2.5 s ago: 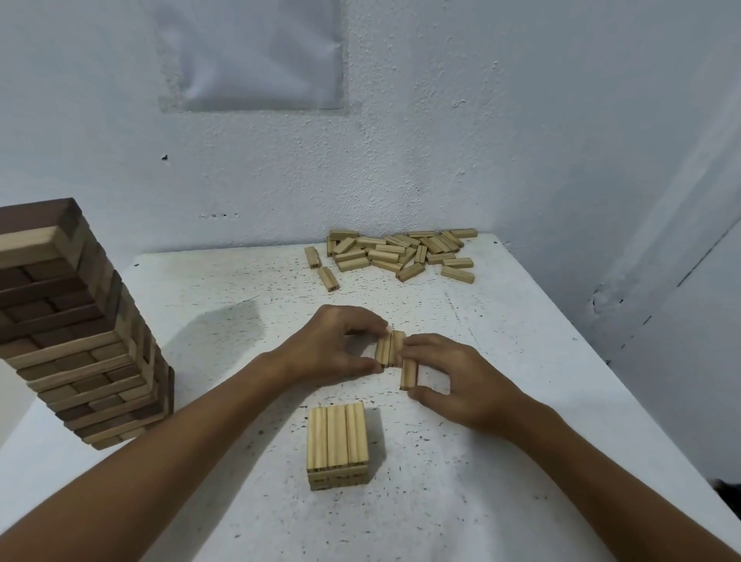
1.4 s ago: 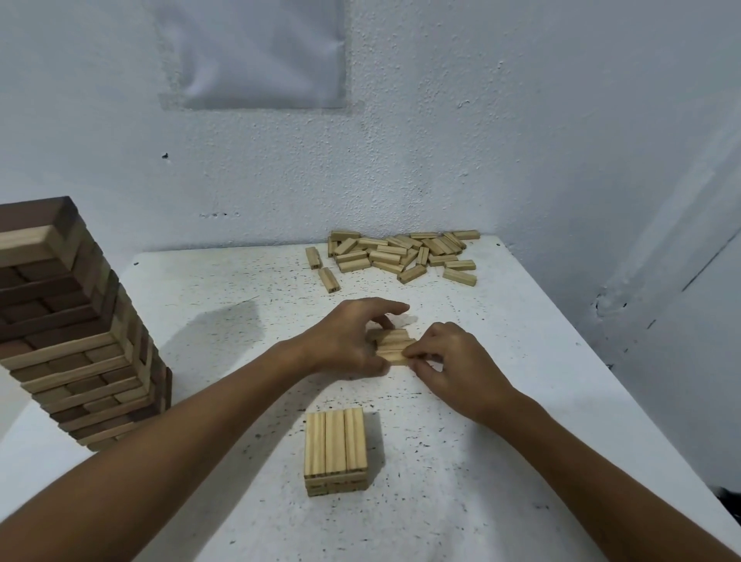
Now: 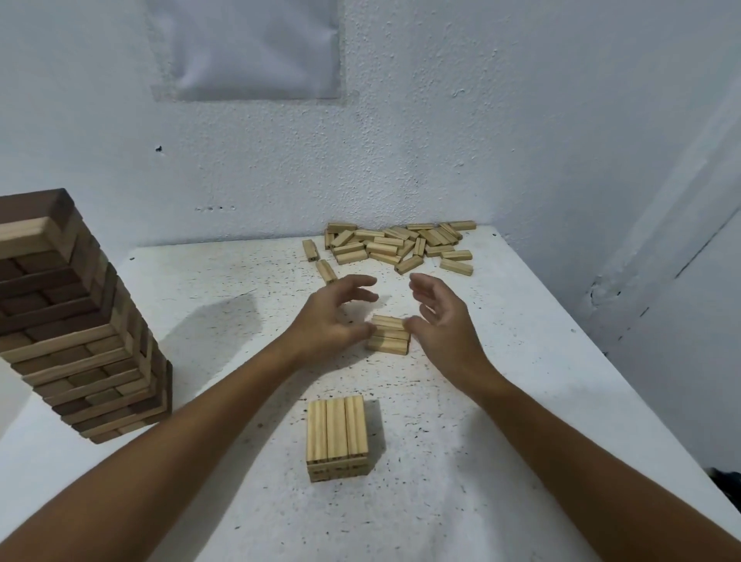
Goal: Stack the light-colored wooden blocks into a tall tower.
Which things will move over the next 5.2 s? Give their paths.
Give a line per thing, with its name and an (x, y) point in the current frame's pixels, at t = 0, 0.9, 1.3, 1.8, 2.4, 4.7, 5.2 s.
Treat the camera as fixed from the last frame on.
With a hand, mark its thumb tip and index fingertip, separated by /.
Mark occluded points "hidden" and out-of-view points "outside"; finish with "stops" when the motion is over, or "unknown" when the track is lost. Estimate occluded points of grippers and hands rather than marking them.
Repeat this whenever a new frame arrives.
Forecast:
row of three light wooden blocks: (389, 334) (384, 330) (351, 340) (337, 417) (335, 425) hidden hidden
left hand: (379, 328)/(377, 278) (377, 352)/(375, 292) (343, 364)/(333, 290) (328, 451)/(314, 362) (326, 460)/(318, 368) unknown
right hand: (404, 319)/(408, 273) (392, 349)/(398, 279) (362, 364)/(363, 283) (356, 438)/(351, 346) (356, 448)/(349, 357) unknown

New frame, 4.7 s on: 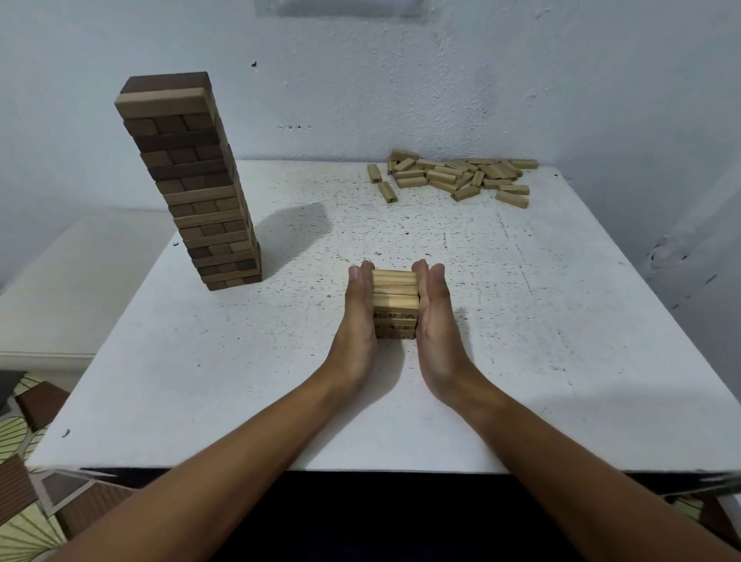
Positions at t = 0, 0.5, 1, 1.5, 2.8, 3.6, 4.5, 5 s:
row of three light wooden blocks: hidden hidden (393, 288) (393, 290) (393, 290) (386, 291) (304, 308) (281, 315)
short stack of light wooden blocks: hidden hidden (393, 324) (393, 324) (394, 322) (387, 321) (309, 338) (288, 346)

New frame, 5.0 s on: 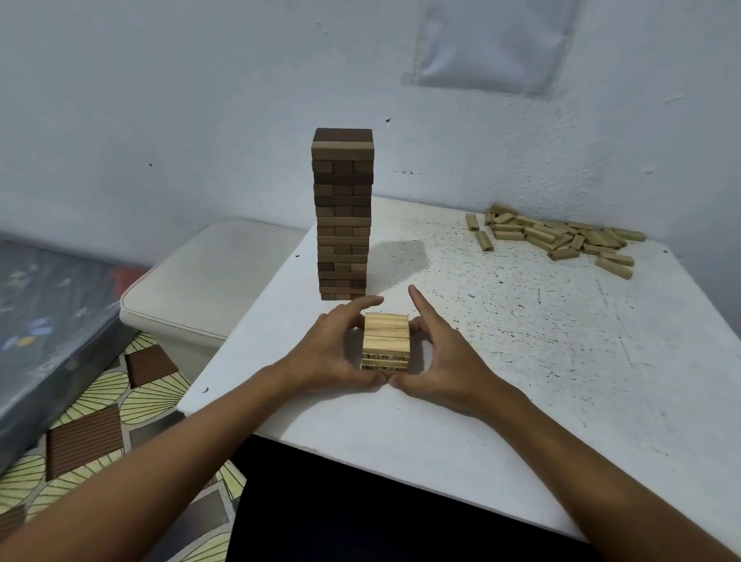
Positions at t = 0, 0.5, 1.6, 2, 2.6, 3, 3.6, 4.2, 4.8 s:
row of three light wooden blocks: hidden hidden hidden hidden (590, 252) (587, 277) (571, 353) (558, 411) (555, 409)
left hand: (388, 379)/(383, 298) (365, 401)/(356, 302) (607, 378)/(599, 310) (590, 316)/(587, 276) (588, 281)/(577, 253) (591, 299)/(575, 281) (551, 374)/(551, 389) (537, 423)/(550, 402) (553, 428)/(561, 373)
right hand: (385, 379)/(412, 282) (396, 391)/(423, 289) (594, 372)/(615, 311) (601, 322)/(609, 291) (600, 268)/(606, 250) (614, 298)/(603, 274) (592, 371)/(584, 349) (564, 427)/(559, 406) (563, 436)/(570, 363)

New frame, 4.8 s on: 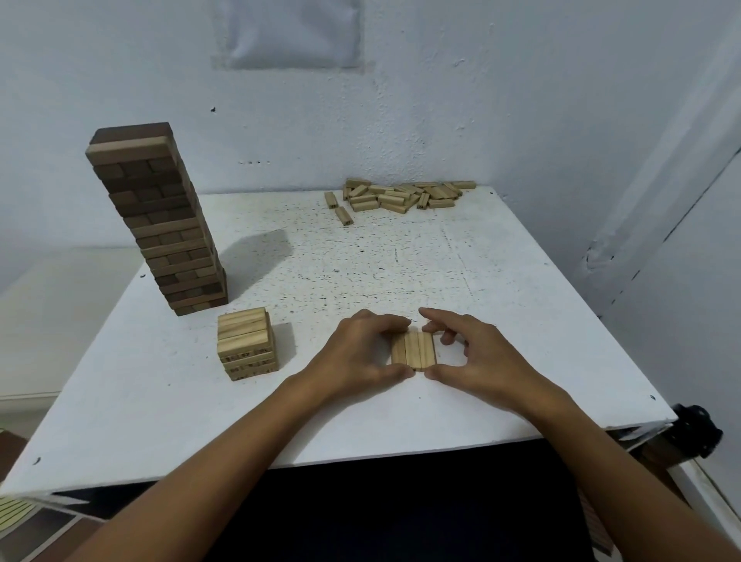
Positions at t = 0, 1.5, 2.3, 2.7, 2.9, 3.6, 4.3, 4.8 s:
row of three light wooden blocks: (413, 350) (331, 303) (243, 317) (243, 321) stops
left hand: (413, 366)/(413, 317) (335, 325)/(316, 282) (240, 338)/(218, 298) (238, 344)/(219, 303) (239, 344)/(223, 304) (240, 343)/(226, 304) (236, 359)/(214, 282) (234, 370)/(215, 293)
right hand: (424, 370)/(418, 307) (342, 327)/(330, 250) (252, 335)/(233, 267) (251, 340)/(229, 271) (251, 341)/(230, 273) (253, 341)/(232, 275) (265, 308)/(246, 266) (269, 358)/(265, 267)

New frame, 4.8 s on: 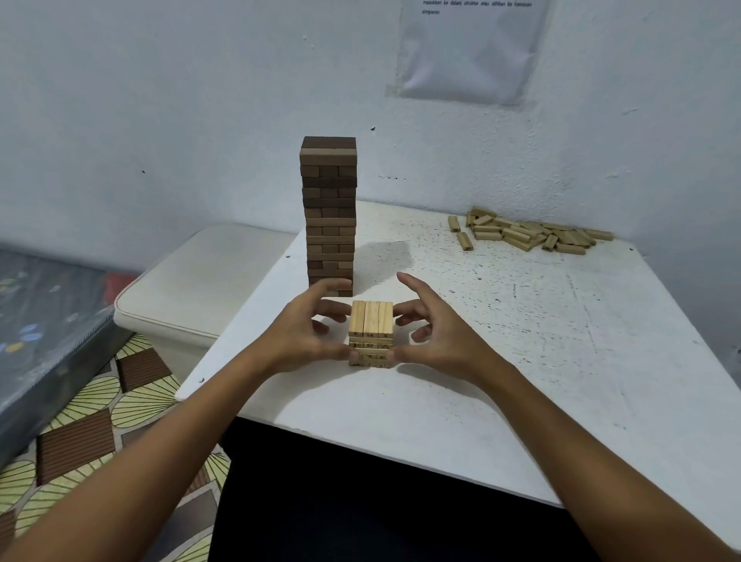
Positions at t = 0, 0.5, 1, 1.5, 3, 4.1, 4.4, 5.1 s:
left hand: (359, 356)/(354, 285) (354, 353)/(353, 288) (352, 352)/(354, 288) (357, 353)/(356, 286) (362, 348)/(357, 287) (358, 354)/(358, 292) (361, 328)/(356, 284) (498, 297)/(499, 263)
right hand: (386, 354)/(399, 273) (385, 349)/(400, 272) (386, 351)/(398, 275) (385, 349)/(398, 274) (384, 348)/(398, 274) (383, 352)/(398, 277) (389, 351)/(395, 279) (521, 305)/(521, 276)

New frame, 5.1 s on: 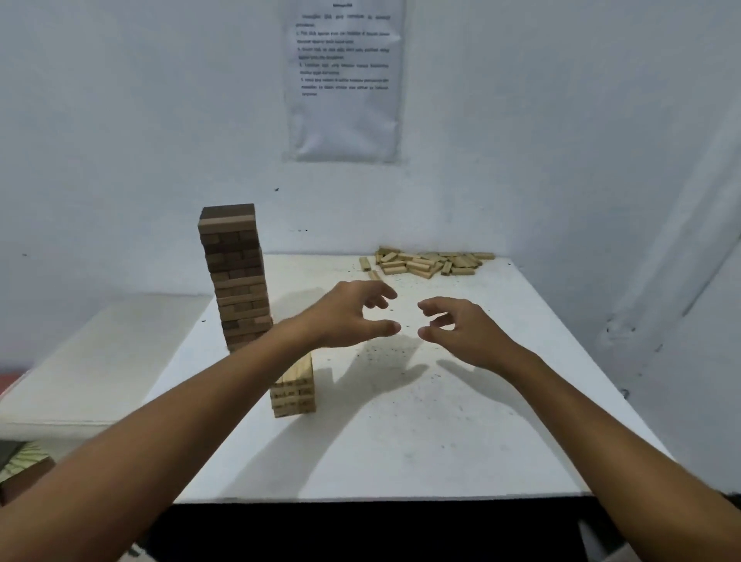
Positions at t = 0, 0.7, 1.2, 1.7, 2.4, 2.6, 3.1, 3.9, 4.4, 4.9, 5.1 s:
row of three light wooden blocks: hidden (451, 261) (438, 262) (448, 284) (454, 345) (450, 371) (433, 414) (436, 407) stops
single light wooden block: hidden hidden (456, 253) (457, 270) (457, 281) stops
left hand: (399, 324)/(396, 295) (441, 304)/(440, 284) (432, 275)/(424, 266) (440, 302)/(438, 297) (435, 352)/(440, 354) (438, 377)/(439, 378) (424, 424)/(434, 398) (445, 433)/(437, 412) (432, 423)/(444, 364) (400, 364)/(408, 340) (399, 364)/(411, 342)
right hand: (420, 328)/(418, 303) (464, 300)/(462, 291) (443, 272)/(443, 268) (450, 294)/(445, 282) (466, 365)/(447, 353) (463, 391)/(442, 382) (453, 429)/(427, 406) (449, 419)/(437, 408) (456, 384)/(455, 365) (484, 374)/(475, 336) (485, 372)/(474, 336)

